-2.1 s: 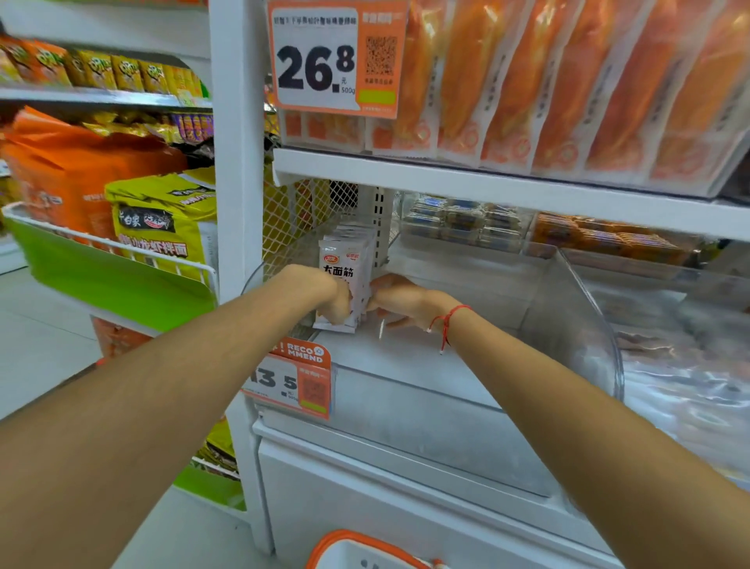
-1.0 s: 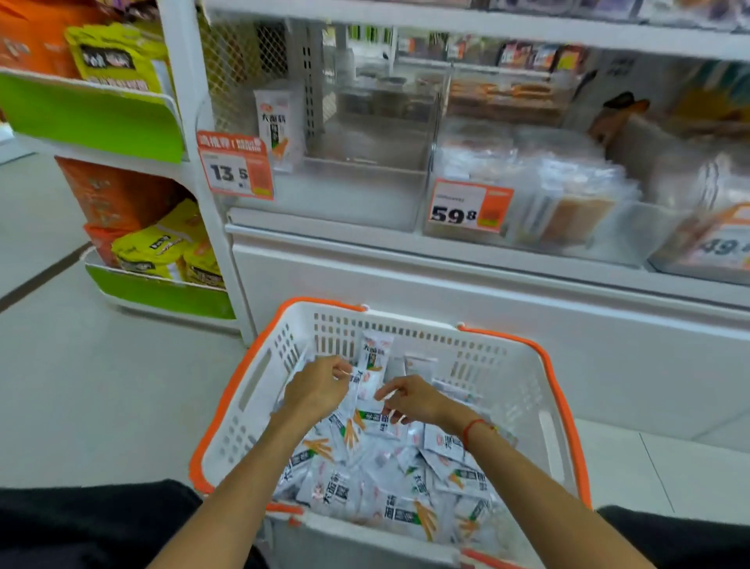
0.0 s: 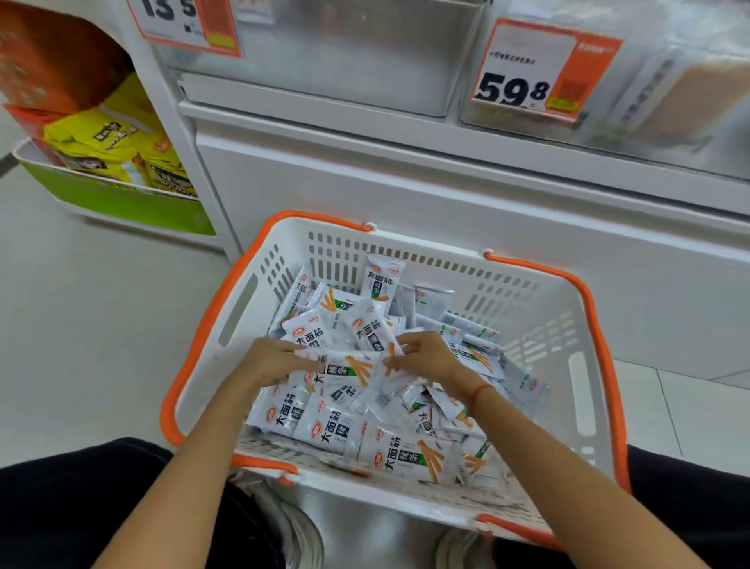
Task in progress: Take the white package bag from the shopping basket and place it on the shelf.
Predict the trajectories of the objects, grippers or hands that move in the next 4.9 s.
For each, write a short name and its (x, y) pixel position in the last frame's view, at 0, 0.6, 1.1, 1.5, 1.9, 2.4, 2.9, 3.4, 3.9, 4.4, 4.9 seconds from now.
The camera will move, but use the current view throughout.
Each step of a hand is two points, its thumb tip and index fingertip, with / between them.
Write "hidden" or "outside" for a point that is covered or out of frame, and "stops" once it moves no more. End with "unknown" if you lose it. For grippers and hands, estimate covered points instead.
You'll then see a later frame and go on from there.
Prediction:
white snack packet: (337, 371) (322, 300) hidden hidden hidden hidden hidden hidden hidden hidden hidden
white snack packet: (375, 337) (405, 285) (358, 324) (351, 333) (366, 342) (386, 344) (377, 341) hidden hidden hidden hidden
white snack packet: hidden hidden hidden (452, 383) (432, 334) (417, 349) (414, 342) (378, 340) (369, 339) (370, 342) hidden
white snack packet: hidden hidden hidden hidden (464, 406) (464, 406) (464, 406) (464, 406) (464, 406) (448, 383) (396, 330)
left hand: (323, 367)/(312, 352) (323, 311)/(317, 294) (348, 330)/(357, 329) (343, 338)/(356, 343) (362, 348)/(370, 351) (381, 350)/(390, 348) (375, 342)/(384, 345) (378, 333)/(381, 343) (367, 336)/(378, 340) (370, 340)/(377, 345) (372, 328)/(387, 338)
right hand: (383, 362)/(388, 351) (402, 309)/(401, 306) (386, 325)/(383, 317) (467, 400)/(453, 366) (435, 323)/(437, 317) (423, 363)/(411, 353) (429, 339)/(426, 338) (403, 329)/(396, 331) (464, 368)/(462, 356) (455, 385)/(457, 366) (398, 338)/(407, 323)

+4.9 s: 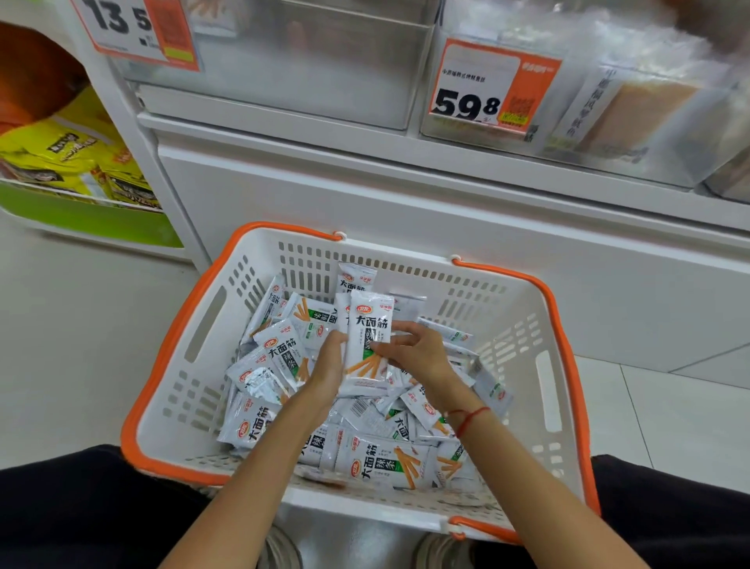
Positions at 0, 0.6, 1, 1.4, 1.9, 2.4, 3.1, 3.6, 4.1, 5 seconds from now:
white snack packet: (369, 338) (343, 277) (281, 74) outside outside outside outside outside stops
left hand: (344, 337)/(361, 346) (334, 271)/(353, 281) (278, 89)/(306, 101) outside outside outside outside outside (269, 125)/(283, 143) (303, 352)/(310, 316)
right hand: (371, 346)/(380, 330) (345, 293)/(339, 285) (284, 92)/(292, 49) outside outside outside (224, 11)/(211, 1) outside (346, 157)/(327, 166) (372, 384)/(363, 356)

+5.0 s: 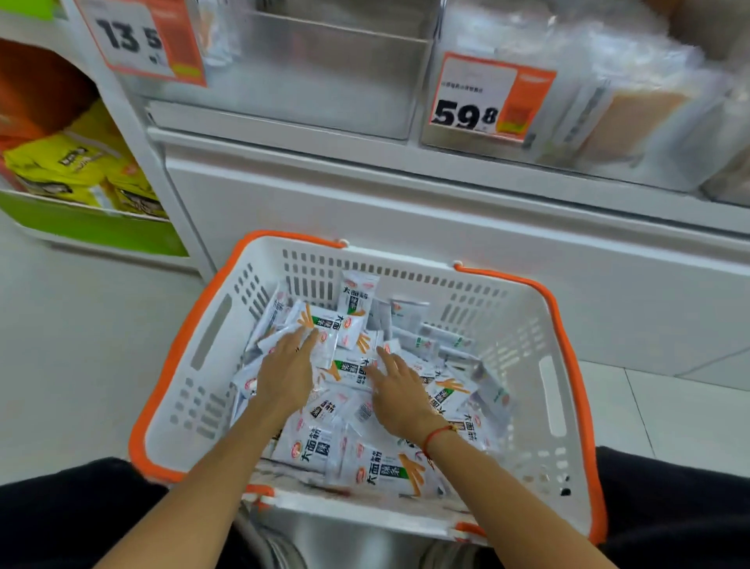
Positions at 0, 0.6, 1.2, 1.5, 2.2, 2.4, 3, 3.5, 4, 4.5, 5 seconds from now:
white snack packet: hidden (331, 386) (354, 341) (345, 352) (371, 358) hidden hidden hidden hidden hidden hidden
white snack packet: (352, 372) (388, 382) (423, 349) (416, 365) (398, 359) (393, 342) (303, 333) (303, 341) (315, 348) (335, 342) hidden
white snack packet: hidden hidden hidden hidden hidden hidden (381, 415) (379, 374) (382, 375) (373, 339) (345, 345)
left hand: (308, 359)/(314, 322) (346, 366)/(344, 346) (347, 329)/(358, 335) (324, 301)/(366, 332) (370, 312)/(412, 357) (382, 320)/(404, 352) (304, 336)/(314, 333) (299, 335)/(308, 333) (306, 345)/(309, 348) (340, 336)/(338, 334) (340, 346)/(348, 345)
right hand: (376, 391)/(367, 362) (400, 395)/(401, 371) (442, 335)/(432, 341) (422, 340)/(425, 346) (392, 327)/(395, 332) (392, 304)/(397, 305) (389, 423)/(394, 412) (396, 391)/(385, 378) (373, 386)/(396, 386) (377, 342)/(384, 335) (354, 335)/(356, 331)

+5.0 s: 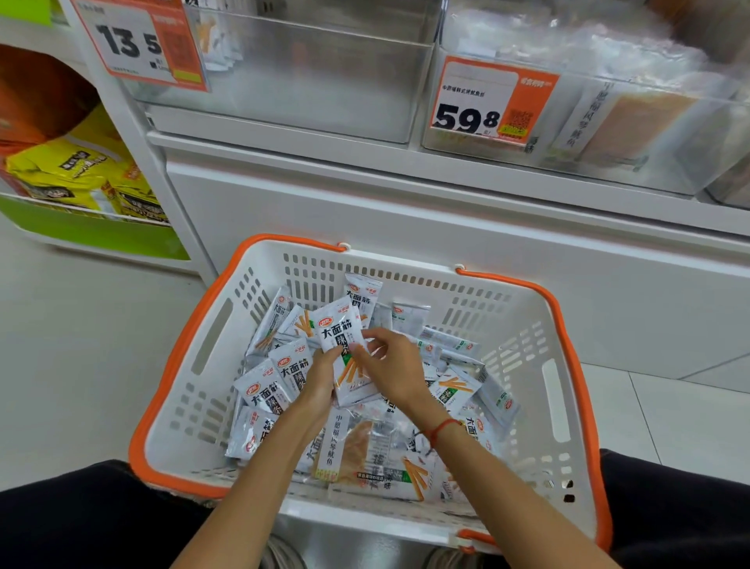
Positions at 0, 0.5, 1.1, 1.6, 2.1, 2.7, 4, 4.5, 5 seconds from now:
white snack packet: (346, 348) (299, 329) (355, 343) hidden hidden hidden hidden hidden hidden
white snack packet: hidden (383, 389) (416, 386) (383, 371) (352, 289) outside outside outside outside
left hand: (341, 350)/(349, 348) (296, 327)/(305, 321) (350, 336)/(335, 323) (374, 340)/(387, 362) (336, 287)/(365, 292) outside outside unknown
right hand: (355, 339)/(358, 335) (398, 400)/(408, 378) (423, 357)/(412, 357) (387, 338)/(391, 315) (364, 308)/(359, 289) outside (199, 30)/outside (210, 37)/outside (209, 6)/outside

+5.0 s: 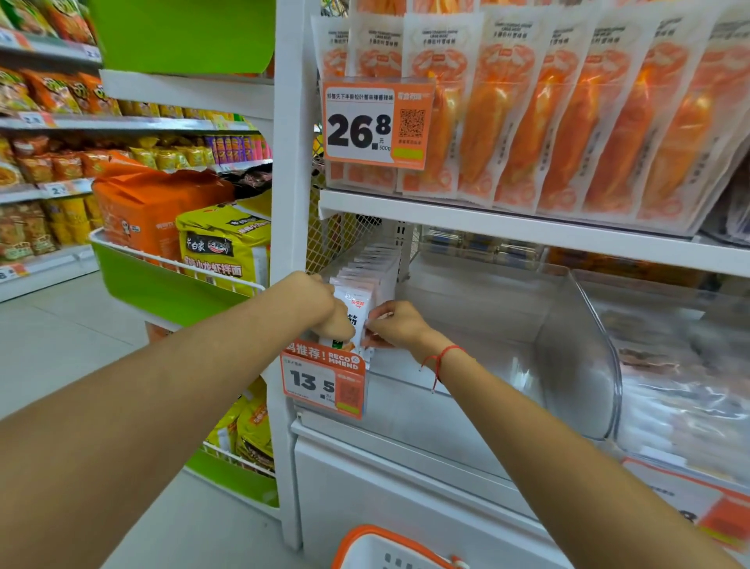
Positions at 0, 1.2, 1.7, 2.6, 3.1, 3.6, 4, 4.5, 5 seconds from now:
left hand: (336, 329)/(328, 318) outside outside outside outside outside outside outside outside
right hand: (367, 327)/(368, 323) outside outside outside outside outside outside outside outside

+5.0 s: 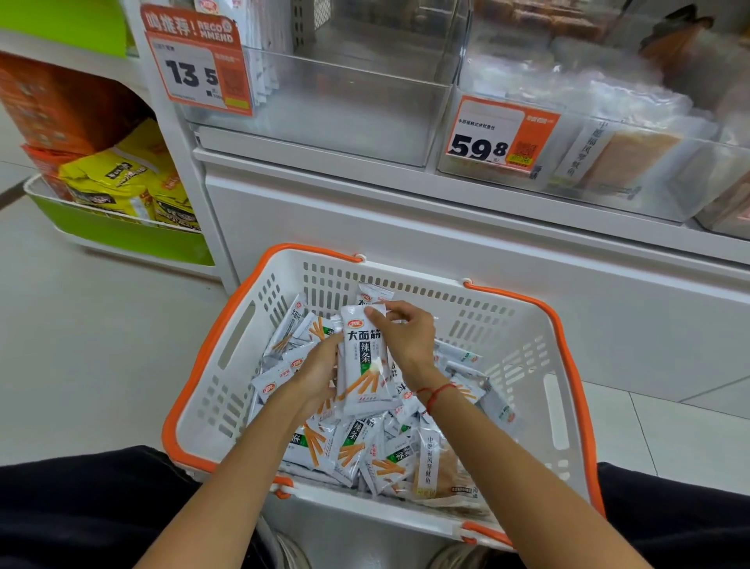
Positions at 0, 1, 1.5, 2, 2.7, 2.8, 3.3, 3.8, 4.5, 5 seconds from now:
small bunch of white snack packets: (363, 358) (275, 53) outside (224, 31) (224, 29) (222, 18) (218, 24) (218, 24) hidden hidden
clear packet with brown snack: (448, 469) (448, 469) (448, 469) (448, 469) (448, 469) (448, 469) (448, 469) (448, 469) (408, 398) (366, 389)
left hand: (347, 331)/(367, 345) (263, 49)/(273, 22) outside (206, 1)/outside outside outside (306, 138)/(316, 141) (411, 421)/(416, 405) (372, 396)/(375, 400) (352, 397)/(347, 386)
right hand: (366, 308)/(374, 310) (274, 50)/outside outside (232, 62)/(248, 44) (229, 54)/(231, 53) (245, 33)/(253, 35) (374, 201)/(362, 200) (457, 447)/(454, 421) (495, 516)/(441, 497) (440, 507)/(437, 502)

